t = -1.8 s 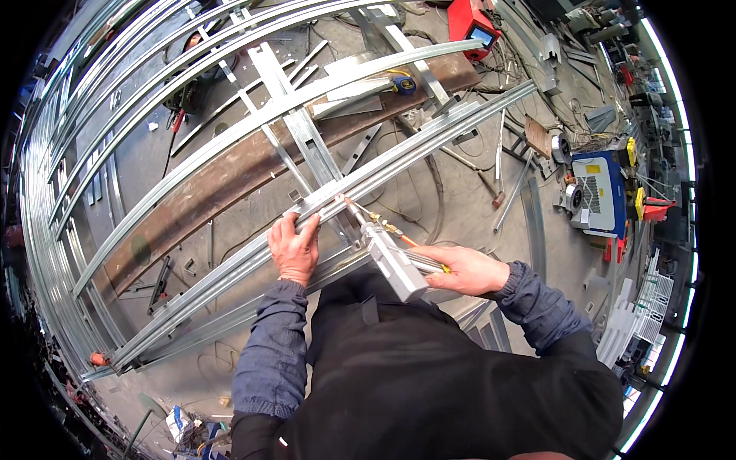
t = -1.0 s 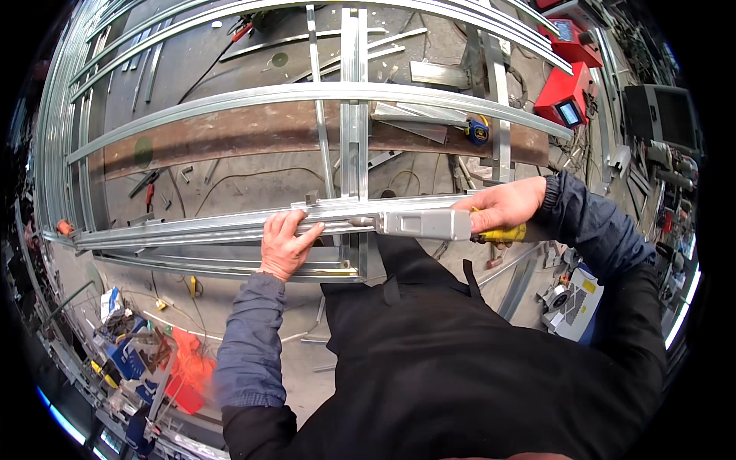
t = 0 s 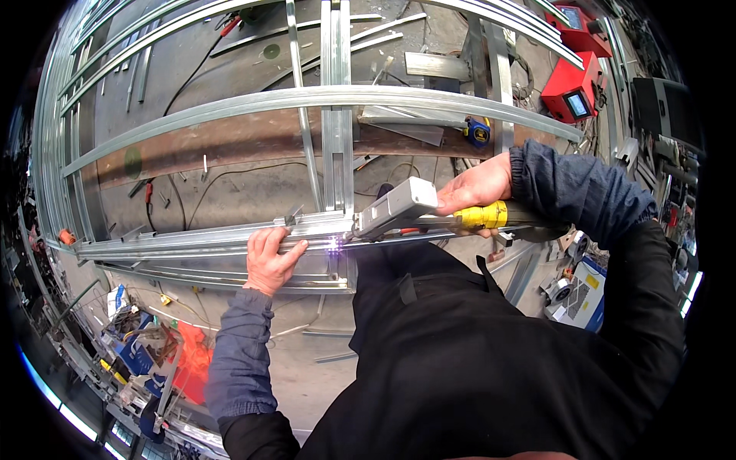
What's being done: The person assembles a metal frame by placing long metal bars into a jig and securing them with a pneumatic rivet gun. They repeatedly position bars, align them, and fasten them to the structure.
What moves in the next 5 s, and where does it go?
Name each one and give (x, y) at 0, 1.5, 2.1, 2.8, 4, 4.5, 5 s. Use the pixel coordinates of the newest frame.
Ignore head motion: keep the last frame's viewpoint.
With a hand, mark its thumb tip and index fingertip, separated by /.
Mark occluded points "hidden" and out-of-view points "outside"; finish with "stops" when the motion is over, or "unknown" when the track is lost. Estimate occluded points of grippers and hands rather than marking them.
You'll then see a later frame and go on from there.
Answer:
silver welding gun with yellow-taped grip and hose: (409, 207) (605, 349) (587, 296) (579, 260) (582, 254) stops
left hand: (296, 252)/(305, 242) (418, 270)/(437, 253) (549, 207)/(557, 190) stops
right hand: (431, 208)/(438, 228) (594, 373)/(598, 322) (584, 316)/(577, 284) (579, 278)/(569, 253) (581, 272)/(570, 250) stops

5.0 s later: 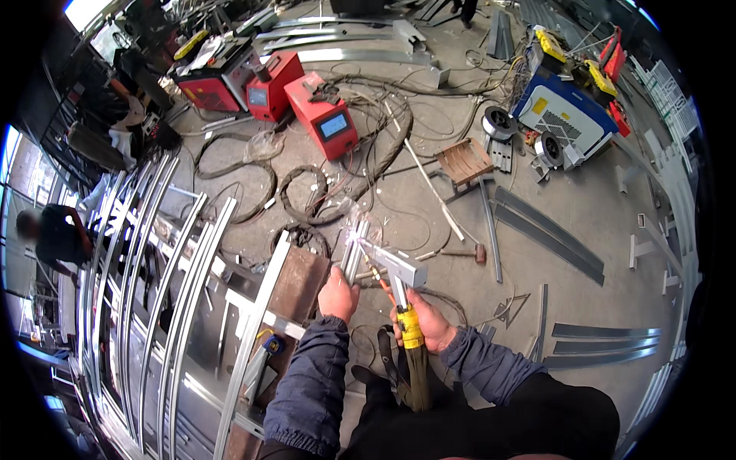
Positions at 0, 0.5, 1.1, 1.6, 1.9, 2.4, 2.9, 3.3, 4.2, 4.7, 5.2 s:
silver welding gun with yellow-taped grip and hose: (397, 274) (433, 256) (434, 247) (160, 340) (226, 329) (307, 311) (303, 334) (332, 298) (406, 230) (371, 198) (369, 203)
left hand: (356, 286)/(339, 278) (353, 284)/(337, 277) (363, 272)/(345, 269) (368, 274)/(358, 261) (366, 275)/(358, 259) (371, 275)/(362, 268) (345, 262)/(348, 259) (360, 281)/(351, 269) (360, 291)/(345, 283) (363, 294)/(345, 286) (359, 298)/(339, 295)
right hand: (411, 288)/(386, 292) (455, 276)/(416, 270) (469, 275)/(394, 266) (170, 375)/(212, 376) (237, 359)/(248, 347) (344, 347)/(305, 333) (327, 347)/(304, 340) (354, 312)/(346, 296) (416, 223)/(409, 229) (382, 190)/(393, 206) (379, 196)/(382, 216)

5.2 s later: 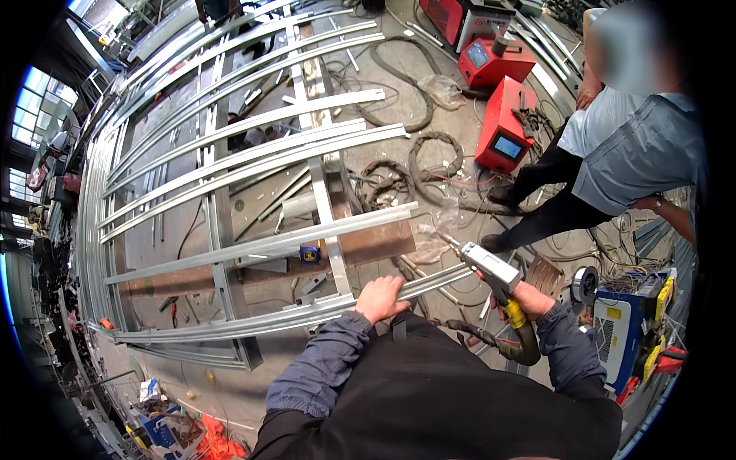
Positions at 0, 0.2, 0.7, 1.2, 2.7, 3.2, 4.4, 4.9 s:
silver welding gun with yellow-taped grip and hose: (492, 271) (485, 267) (492, 280) (485, 273) (429, 272) (435, 279) (432, 277) (399, 289)
left hand: (407, 304)/(397, 285) (394, 293)/(387, 273) (314, 78)/(290, 49) (422, 271)/(423, 263) (302, 261)/(301, 236) (280, 242)/(282, 233) (247, 136)/(220, 108) (355, 342)/(362, 285)
right hand: (504, 281)/(487, 286) (500, 281)/(482, 291) (504, 296)/(487, 294) (493, 287)/(482, 296) (419, 283)/(412, 266) (427, 291)/(419, 276) (426, 282)/(414, 270) (405, 287)/(398, 278)

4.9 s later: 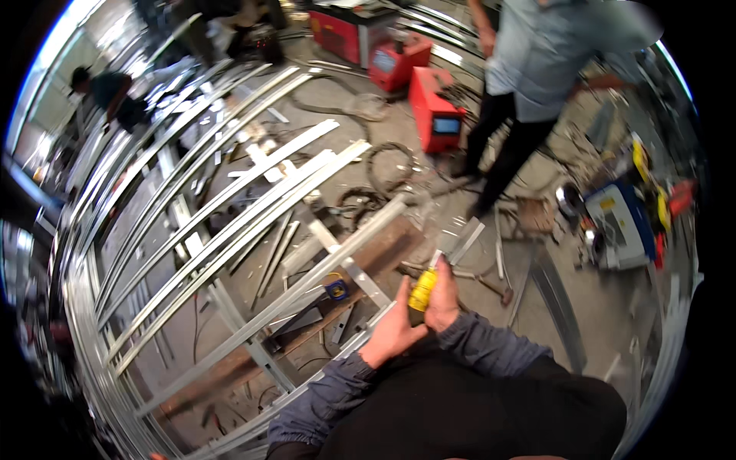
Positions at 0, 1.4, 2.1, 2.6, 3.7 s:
silver welding gun with yellow-taped grip and hose: (435, 264) (418, 254) stops
left hand: (427, 328)/(403, 278) (400, 288)/(401, 273) (421, 292)/(418, 274) (425, 295)/(424, 272) (422, 294)/(422, 269)
right hand: (439, 258)/(427, 258) (406, 280)/(400, 271) (408, 276)/(405, 267) stops

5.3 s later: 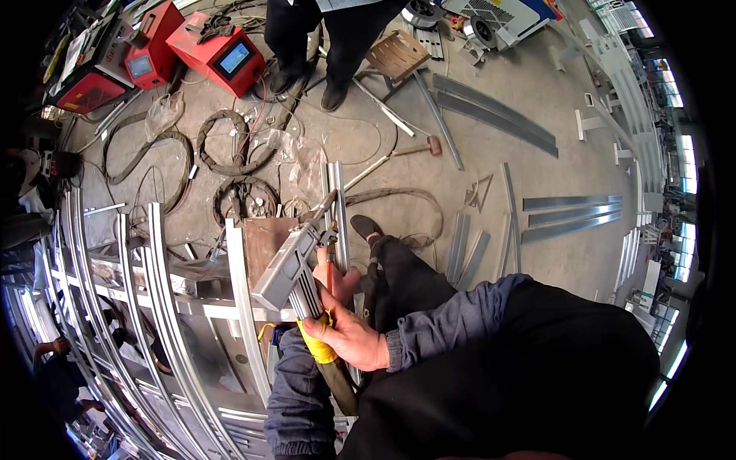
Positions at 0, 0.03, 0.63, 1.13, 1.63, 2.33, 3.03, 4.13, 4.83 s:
silver welding gun with yellow-taped grip and hose: (293, 276) (294, 273) (299, 267) (299, 268) (299, 270) (374, 260) (265, 438) outside outside
left hand: (352, 276)/(331, 256) (352, 276)/(331, 255) (352, 278)/(326, 251) (354, 276)/(325, 247) (351, 269)/(332, 252) (355, 342)/(351, 314) (373, 431)/(361, 430) (414, 453)/(417, 451) (399, 456)/(400, 454)
right hand: (305, 319)/(298, 286) (305, 317)/(298, 286) (308, 313)/(299, 288) (308, 316)/(301, 287) (308, 316)/(302, 285) (378, 296)/(359, 286) (364, 420)/(333, 412) (138, 400)/(107, 363) (417, 424)/(397, 416)

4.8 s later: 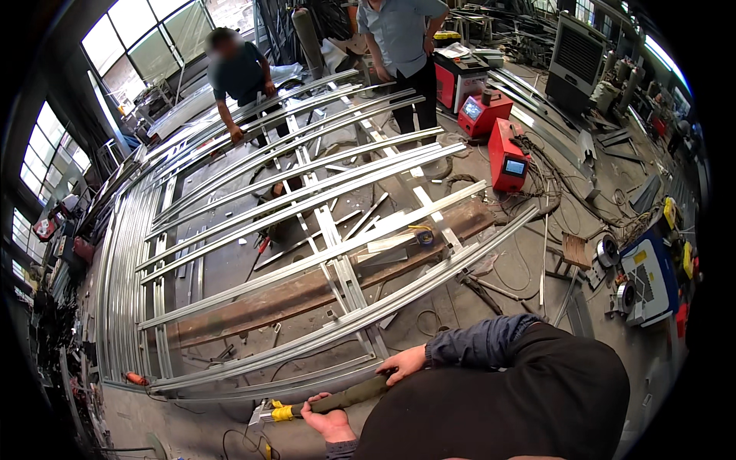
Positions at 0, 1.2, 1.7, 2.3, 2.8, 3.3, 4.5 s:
silver welding gun with yellow-taped grip and hose: (263, 414) (298, 372) (330, 352) (348, 347) (353, 350) (347, 346) (354, 343)
left hand: (306, 402)/(310, 402) (333, 373)/(337, 367) (331, 356)/(337, 349) (346, 362)/(345, 351) (336, 382)/(331, 368) (279, 366)/(272, 348) (272, 369)/(268, 355)
right hand: (387, 385)/(374, 371) (420, 351)/(407, 342) (401, 352)/(389, 343) (390, 352)/(379, 343) (389, 352)/(380, 341) (396, 344)/(391, 330) (375, 326)/(371, 313)

